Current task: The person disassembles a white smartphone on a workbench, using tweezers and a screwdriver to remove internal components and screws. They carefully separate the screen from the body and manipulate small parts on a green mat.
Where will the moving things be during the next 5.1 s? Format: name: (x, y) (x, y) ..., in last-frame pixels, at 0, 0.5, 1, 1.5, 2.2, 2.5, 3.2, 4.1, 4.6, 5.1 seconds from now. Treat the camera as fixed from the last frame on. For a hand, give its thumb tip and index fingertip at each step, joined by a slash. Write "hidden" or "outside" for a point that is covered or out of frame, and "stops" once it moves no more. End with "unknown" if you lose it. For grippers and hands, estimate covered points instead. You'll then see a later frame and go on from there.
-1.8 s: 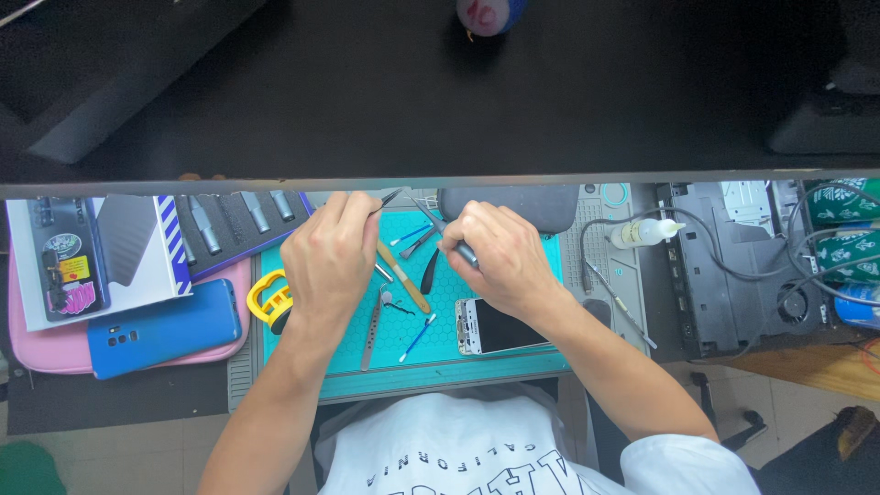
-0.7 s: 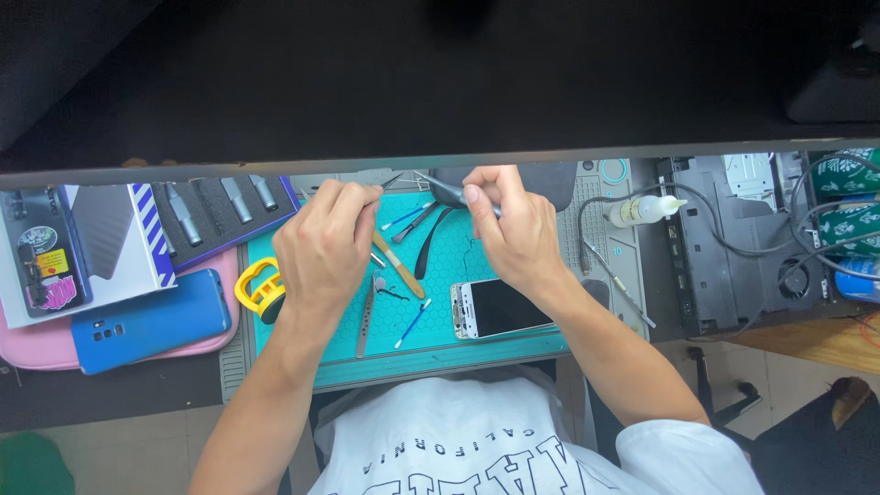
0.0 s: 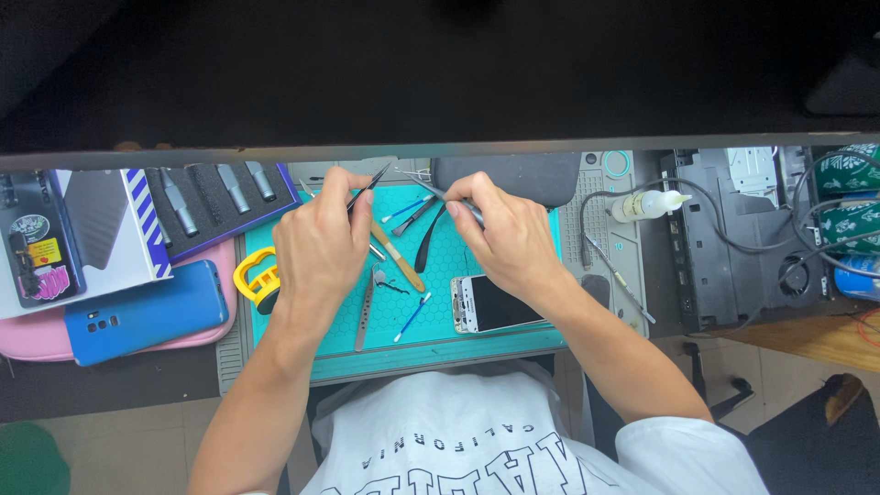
black tweezers: (364, 190) (369, 191) (368, 188) (369, 190) (346, 184) (351, 182) (357, 186) (357, 177) (421, 275) (414, 304)
gray precision screwdriver: (448, 198) (445, 197) (446, 194) (440, 194) (445, 200) (450, 206) (453, 205) (479, 197) (612, 261) (555, 292)
left hand: (362, 196)/(363, 186) (364, 195)/(366, 187) (364, 195)/(367, 191) (365, 198)/(368, 194) (369, 191)/(369, 169) (381, 183)/(386, 178) (395, 191)/(398, 177) (368, 171)/(378, 172) (428, 272)/(437, 269) (437, 290)/(441, 280)
right hand: (453, 205)/(455, 205) (450, 202)/(454, 203) (451, 196)/(454, 198) (446, 196)/(449, 196) (468, 194)/(460, 195) (470, 201)/(460, 200) (468, 198)/(458, 198) (501, 193)/(491, 191) (608, 266)/(588, 251) (538, 335)/(539, 266)

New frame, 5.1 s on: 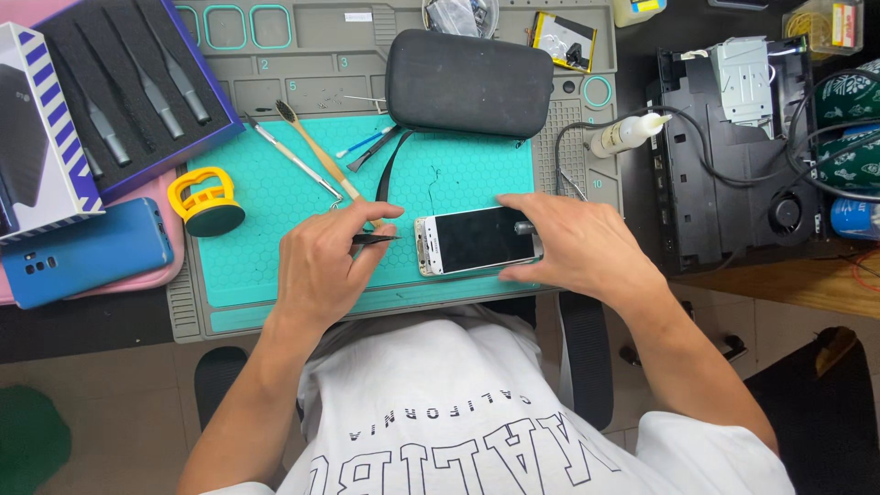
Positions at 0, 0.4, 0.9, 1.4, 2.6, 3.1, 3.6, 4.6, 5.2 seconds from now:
black tweezers: (367, 239) (409, 243) (405, 258) (414, 265) (441, 252) (414, 269) (391, 273) (383, 271) (384, 266)
gray precision screwdriver: (524, 228) (527, 224) (527, 223) (529, 214) (546, 226) (598, 220) (598, 218) (559, 256) (544, 234)
white smartphone screen: (483, 239) (481, 241) (480, 242) (480, 245) (460, 239) (433, 258) (409, 262) (401, 265) (401, 267)
left hand: (391, 223)/(397, 214) (431, 247)/(443, 212) (432, 281)/(437, 207) (431, 284)/(442, 206) (483, 281)/(475, 190) (464, 292)/(439, 210) (448, 300)/(410, 208) (441, 306)/(403, 215) (443, 305)/(405, 216)
right hand: (506, 273)/(507, 201) (514, 270)/(512, 207) (516, 273)/(517, 210) (521, 276)/(522, 207) (499, 288)/(514, 187) (564, 220)/(566, 201) (570, 218)/(569, 208) (536, 256)/(538, 239) (537, 236)/(542, 223)

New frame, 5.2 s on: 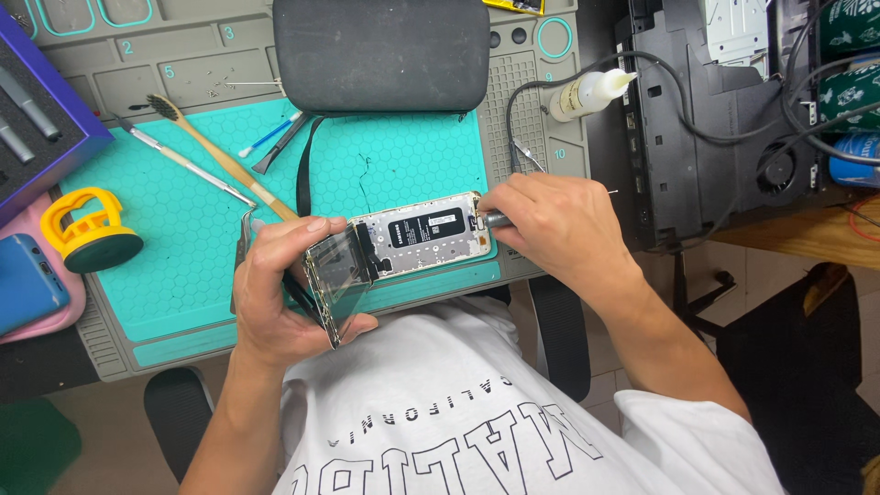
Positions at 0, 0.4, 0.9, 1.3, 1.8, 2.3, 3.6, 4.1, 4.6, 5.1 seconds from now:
gray precision screwdriver: (500, 220) (510, 222) (533, 206) (556, 194) (545, 249) (520, 259) (520, 260) (516, 245) (497, 244) (489, 284)
smartphone body with battery: (419, 235) (419, 235) (419, 235) (419, 235) (419, 235) (419, 235) (419, 235) (421, 237) (401, 250) (398, 250)
left hand: (377, 328)/(319, 231) (375, 328)/(318, 232) (374, 327)/(320, 231) (374, 328)/(319, 232) (370, 333)/(316, 232) (368, 331)/(314, 232) (371, 334)/(317, 240) (375, 333)/(321, 237) (368, 329)/(313, 231) (355, 331)/(294, 233)
right hand: (494, 221)/(495, 209) (508, 227)/(505, 211) (504, 213)/(508, 220) (529, 200)/(530, 201) (513, 255)/(515, 241) (494, 250)/(489, 238) (488, 251)/(501, 249) (488, 261)/(488, 196) (472, 273)/(477, 212) (490, 274)/(465, 268)

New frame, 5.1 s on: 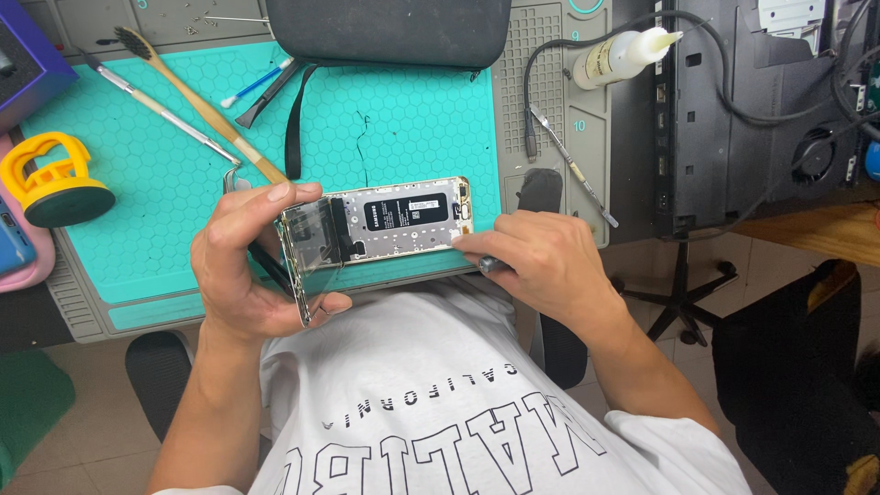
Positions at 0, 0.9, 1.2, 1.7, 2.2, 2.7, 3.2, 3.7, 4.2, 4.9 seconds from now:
black tweezers: (271, 268) (265, 274) (290, 277) (340, 279) (313, 275) (305, 284) (273, 306) (255, 309) (247, 306) (290, 278)
gray precision screwdriver: (492, 264) (448, 258) (448, 273) (453, 266) (512, 230) (540, 209) (542, 219) (547, 221) (537, 219) (541, 215)
white smartphone screen: (309, 257) (306, 261) (333, 259) (381, 246) (417, 225) (445, 222) (452, 226) (450, 229) (438, 229) (437, 214)
smartphone body with battery: (399, 220) (399, 220) (399, 220) (399, 220) (406, 222) (409, 234) (374, 243) (364, 243) (364, 237) (382, 225)
left hand: (346, 308)/(282, 198) (342, 314)/(280, 202) (363, 315)/(299, 201) (414, 298)/(352, 183) (344, 276)/(313, 188) (353, 274)/(295, 204) (358, 299)/(257, 227) (338, 300)/(220, 221) (327, 297)/(222, 218) (343, 263)/(282, 177)
right hand: (494, 253)/(468, 246) (448, 270)/(416, 223) (398, 312)/(398, 202) (411, 268)/(417, 192) (474, 226)/(484, 175) (507, 219)/(515, 163) (509, 225)/(513, 166) (512, 232)/(519, 172) (504, 234)/(511, 176) (504, 226)/(517, 168)

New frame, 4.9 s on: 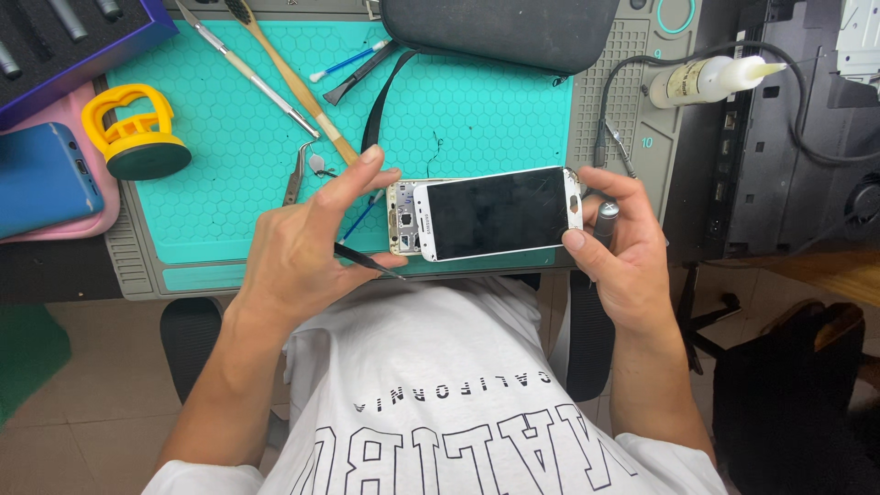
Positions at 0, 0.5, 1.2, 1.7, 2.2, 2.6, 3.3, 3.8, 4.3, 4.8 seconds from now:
black tweezers: (360, 258) (386, 247) (394, 259) (356, 267) (368, 315) (410, 348) (355, 283) (345, 251) (346, 246) (347, 244)
gray precision screwdriver: (605, 226) (599, 236) (670, 224) (684, 213) (625, 212) (596, 181) (616, 193) (674, 223) (576, 237) (569, 255)
white smartphone screen: (498, 213) (488, 209) (440, 236) (400, 248) (402, 277) (428, 276) (392, 257) (385, 239) stops
smartphone body with battery: (448, 217) (464, 215) (474, 210) stops
left hand: (409, 250)/(370, 158) (446, 263)/(412, 150) (452, 280)/(416, 152) (429, 299)/(389, 194) (432, 322)/(382, 255) (444, 326)/(432, 303) (424, 310)/(362, 219) (417, 295)/(358, 188) (416, 296)/(364, 183) (416, 296)/(366, 179)
right hand: (567, 233)/(585, 176) (547, 239)/(577, 191) (683, 240)/(627, 194) (691, 221)/(628, 195) (713, 200)/(638, 175) (678, 177)/(616, 154) (702, 192)/(633, 169) (777, 209)/(692, 206) (535, 232)/(540, 208) (535, 233)/(544, 239)

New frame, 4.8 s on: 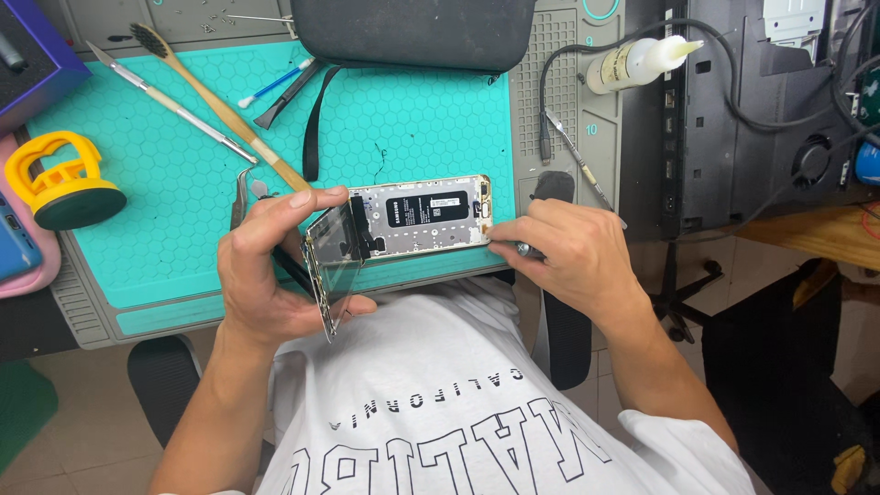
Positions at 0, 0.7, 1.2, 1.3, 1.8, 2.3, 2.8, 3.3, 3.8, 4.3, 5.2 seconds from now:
black tweezers: (293, 271) (294, 277) (302, 284) (306, 285) (349, 261) (318, 246) (314, 275) (309, 270) (372, 259) (315, 248) (312, 243)
gray precision screwdriver: (528, 250) (477, 239) (456, 231) (456, 226) (487, 234) (537, 239) (458, 281) (457, 132) (439, 163) stops
white smartphone screen: (331, 265) (329, 265) (334, 265) (338, 264) (399, 235) (412, 226) (354, 246) (351, 249) (411, 237) (404, 216) (431, 214)
smartphone body with battery: (419, 217) (418, 222) (407, 219) (411, 219) (458, 226) (409, 230) (395, 243) (395, 243) (395, 243) (394, 227) (414, 224)
left hand: (372, 312)/(303, 203) (369, 311)/(303, 200) (380, 301)/(307, 198) (381, 298)/(309, 197) (406, 268)/(381, 163) (378, 240)/(338, 148) (385, 304)/(355, 170) (373, 281)/(340, 165) (423, 268)/(404, 163) (340, 260)/(340, 158) (389, 277)/(334, 118)
right hand: (493, 232)/(501, 238) (443, 240)/(444, 195) (437, 250)/(431, 192) (434, 256)/(432, 186) (448, 262)/(450, 175) (481, 243)/(487, 188) (412, 286)/(396, 216) (449, 147)/(434, 109) (478, 218)/(473, 161) (451, 250)/(464, 164) (449, 267)/(460, 177)

